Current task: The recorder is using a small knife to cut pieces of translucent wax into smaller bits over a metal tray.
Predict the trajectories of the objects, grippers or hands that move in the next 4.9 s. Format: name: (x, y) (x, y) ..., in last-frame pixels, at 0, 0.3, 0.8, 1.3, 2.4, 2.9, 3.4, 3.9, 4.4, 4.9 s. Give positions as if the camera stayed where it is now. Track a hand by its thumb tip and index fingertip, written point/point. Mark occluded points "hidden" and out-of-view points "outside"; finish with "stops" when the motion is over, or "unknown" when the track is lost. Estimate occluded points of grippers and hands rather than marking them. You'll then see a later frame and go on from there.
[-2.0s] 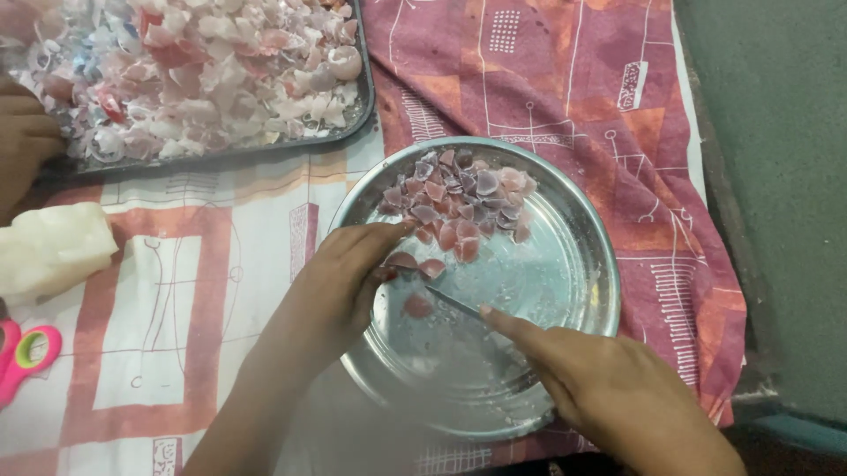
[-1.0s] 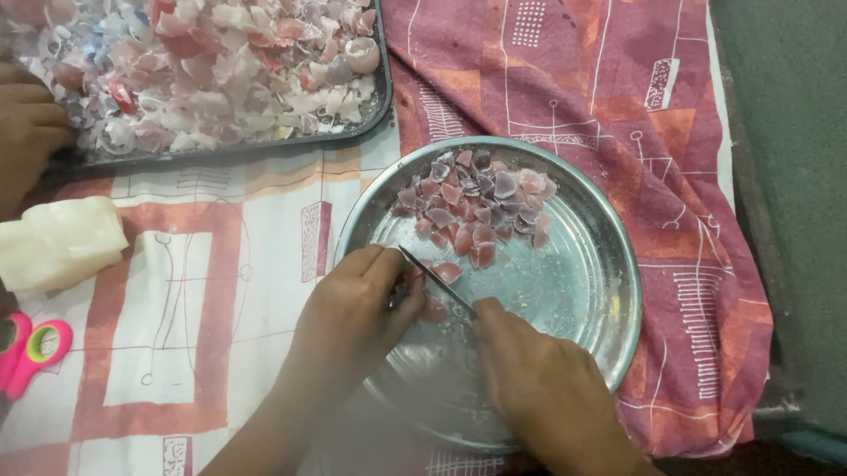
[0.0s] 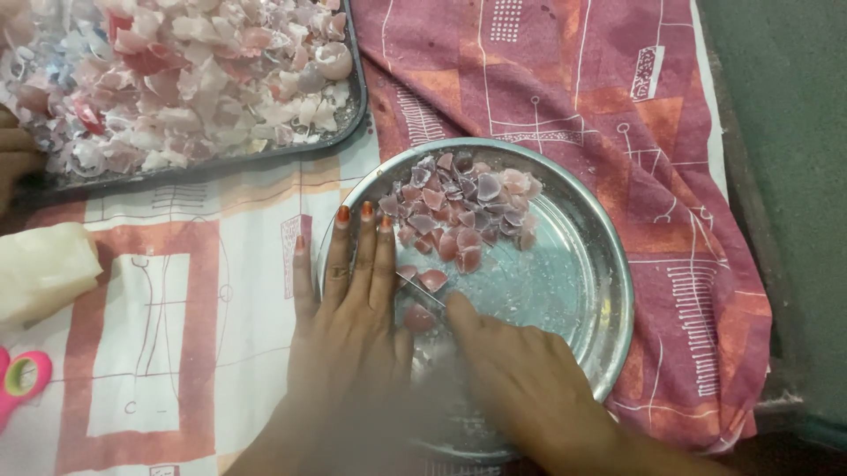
small knife: (429, 296) (432, 296) (507, 279) (498, 282) (468, 309) (464, 305) (459, 305) (468, 286) (487, 285) (434, 322)
pink wax piece: (420, 319) (420, 319) (420, 319) (420, 319) (438, 304) hidden hidden hidden hidden hidden
left hand: (409, 318)/(375, 225) (409, 322)/(373, 228) (418, 309)/(415, 271) (377, 274)/(382, 252) (438, 303)/(416, 300) (461, 350)/(420, 256) (482, 381)/(413, 261) (469, 357)/(417, 264) (368, 315)/(347, 258) (87, 234)/(71, 206)
right hand: (473, 346)/(473, 321) (470, 342)/(470, 315) (525, 331)/(537, 310) (523, 335)/(531, 313) (504, 360)/(504, 324) (500, 348)/(496, 313) (508, 349)/(494, 313) (512, 329)/(500, 296) (523, 316)/(527, 305) (466, 343)/(483, 341)

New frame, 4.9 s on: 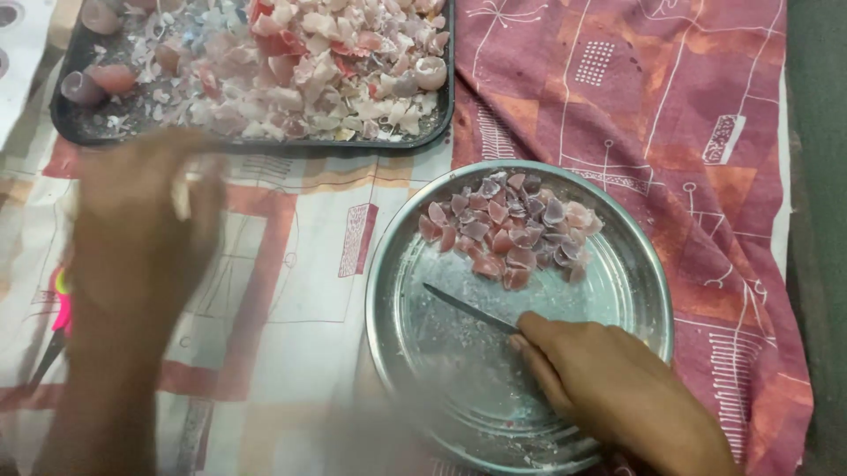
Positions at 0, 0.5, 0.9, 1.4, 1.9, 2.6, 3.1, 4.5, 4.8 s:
small knife: (487, 319) (495, 321) (529, 298) (563, 277) (582, 295) (538, 316) (540, 285) (542, 293) (549, 293)
pink wax ball: (112, 79) (280, 178) (404, 252) (584, 389) (494, 294) (492, 295) (516, 292) (504, 273) (510, 270)
left hand: (208, 178)/(201, 151) (122, 95)/(115, 92) (360, 243)/(376, 229) (512, 389)/(533, 352) (503, 338)/(493, 297) (495, 322)/(506, 282) (512, 323)/(521, 289) (499, 289)/(516, 264) (493, 272)/(514, 255)
right hand: (518, 344)/(532, 347) (525, 351)/(539, 354) (564, 342)/(568, 335) (579, 318)/(590, 321) (604, 339)/(602, 330) (663, 413)/(582, 319) (620, 285)/(627, 271) (641, 380)/(572, 297) (653, 407)/(580, 301)

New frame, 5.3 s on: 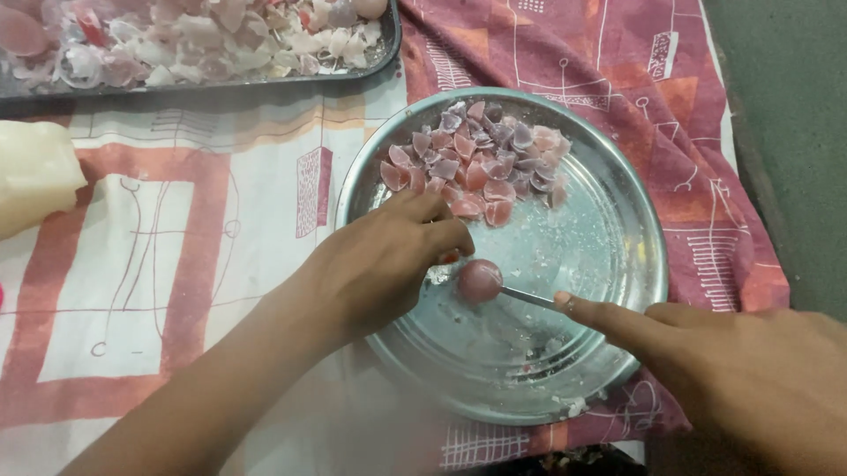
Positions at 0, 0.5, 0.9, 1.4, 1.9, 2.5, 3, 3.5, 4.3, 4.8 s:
small knife: (535, 299) (521, 296) (536, 313) (540, 282) (552, 275) (528, 271) (517, 276) (539, 337) (515, 300) (505, 311)
pink wax ball: (479, 280) (473, 268) (474, 259) (481, 269) (488, 271) (487, 274) (478, 275) (466, 276) (465, 288) (466, 294)
left hand: (429, 261)/(460, 252) (481, 294)/(463, 261) (480, 280)/(470, 245) (480, 294)/(491, 251) (489, 296)/(505, 254) (490, 298)/(504, 252) (479, 296)/(494, 257) (465, 305)/(483, 249) (484, 314)/(444, 294) (451, 333)/(458, 319)
right hand: (651, 417)/(574, 298) (642, 387)/(561, 298) (653, 384)/(579, 316) (657, 338)/(583, 277) (647, 305)/(601, 273) (667, 320)/(601, 276) (608, 303)/(543, 274) (631, 395)/(561, 324) (576, 364)/(547, 300) (585, 379)/(540, 313)

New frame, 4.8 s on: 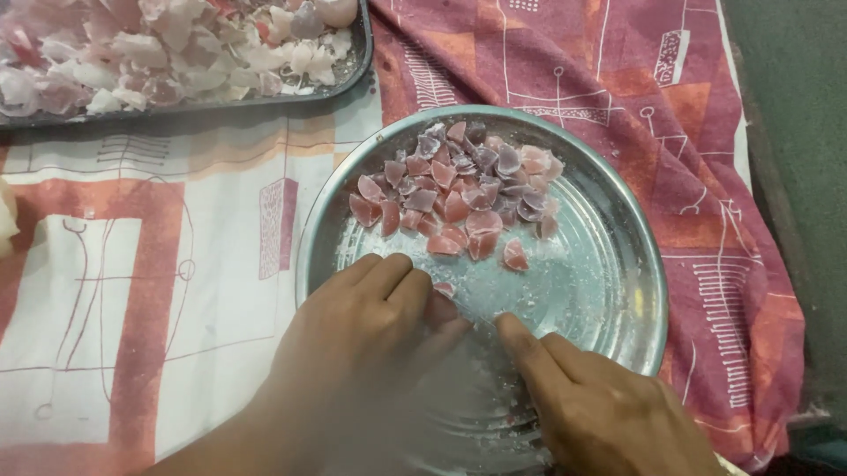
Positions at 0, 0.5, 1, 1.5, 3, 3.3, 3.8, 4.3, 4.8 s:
small knife: (484, 319) (461, 302) (492, 307) (488, 310) (469, 310) (472, 309) (477, 310) (484, 317) (474, 310)
purple wax ball: hidden hidden hidden hidden hidden (335, 261) (378, 262) (423, 264) (387, 274)
left hand: (424, 346)/(431, 332) (452, 323)/(413, 312) (436, 329)/(418, 298) (439, 338)/(422, 313) (163, 130)/(168, 86) (345, 299)/(347, 260) (390, 300)/(373, 245) (394, 247)/(442, 265) (402, 312)/(396, 221)
right hand: (565, 387)/(519, 320) (530, 363)/(480, 287) (535, 350)/(520, 296) (527, 360)/(536, 335) (498, 351)/(508, 338) (501, 349)/(512, 339) stops

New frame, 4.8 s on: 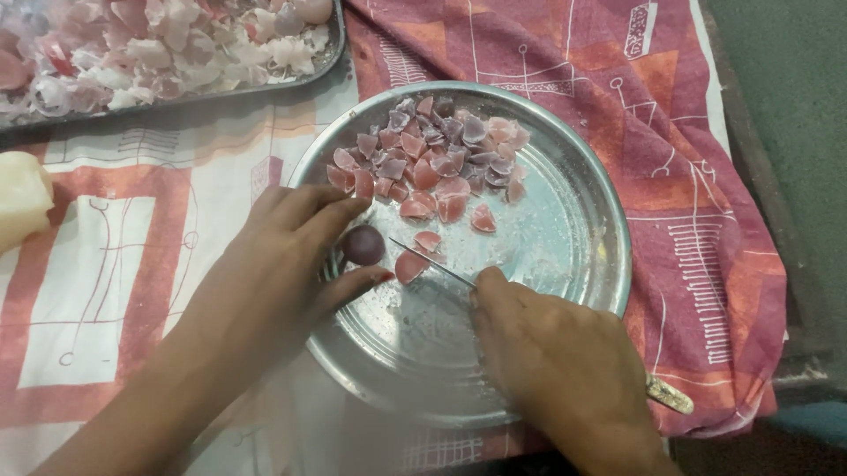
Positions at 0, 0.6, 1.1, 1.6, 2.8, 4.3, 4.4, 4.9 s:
small knife: (453, 274) (472, 298) (471, 299) (458, 298) (466, 307) (459, 273) (467, 270) (447, 298)
left hand: (381, 278)/(367, 195) (405, 304)/(403, 245) (399, 307)/(385, 266) (393, 306)/(385, 266) (402, 289)/(403, 256) (410, 293)/(380, 277) (413, 293)/(377, 292) (398, 309)/(419, 227)
right hand: (482, 307)/(496, 298) (517, 341)/(524, 321) (537, 336)/(528, 314) (536, 344)/(494, 288) (546, 345)/(515, 311) (507, 300)/(498, 277) (511, 304)/(500, 263) (502, 348)/(471, 294)

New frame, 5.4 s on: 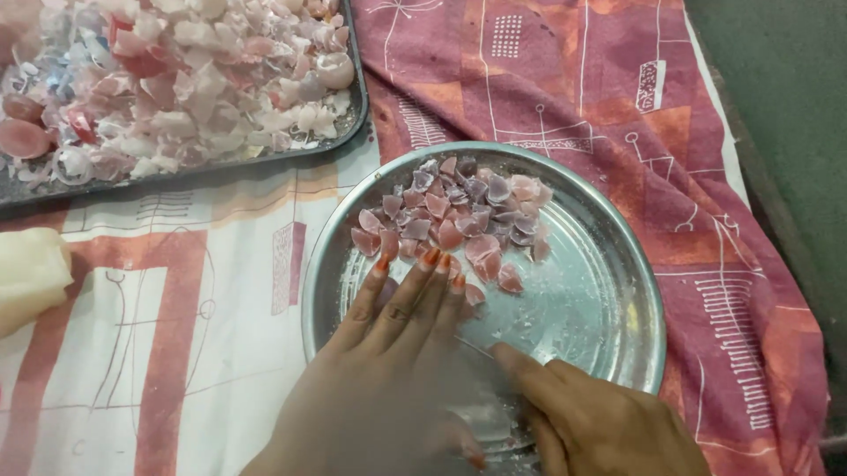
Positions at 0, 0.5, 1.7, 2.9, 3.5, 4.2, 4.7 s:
small knife: (476, 349) (481, 348) (501, 291) (473, 310) (446, 317) (442, 327) (449, 316)
purple wax ball: (384, 291) (384, 291) (407, 288) (435, 330) stops
left hand: (488, 452)/(447, 289) (493, 461)/(447, 288) (420, 310)/(405, 258) (467, 361)/(397, 229) (477, 234)/(424, 151) (463, 237)/(446, 174) (464, 368)/(440, 288)
right hand: (543, 415)/(511, 348) (544, 412)/(510, 349) (529, 310)/(514, 279) (511, 326)/(524, 320) (477, 337)/(487, 324) (479, 359)/(477, 331) (494, 362)/(486, 328)

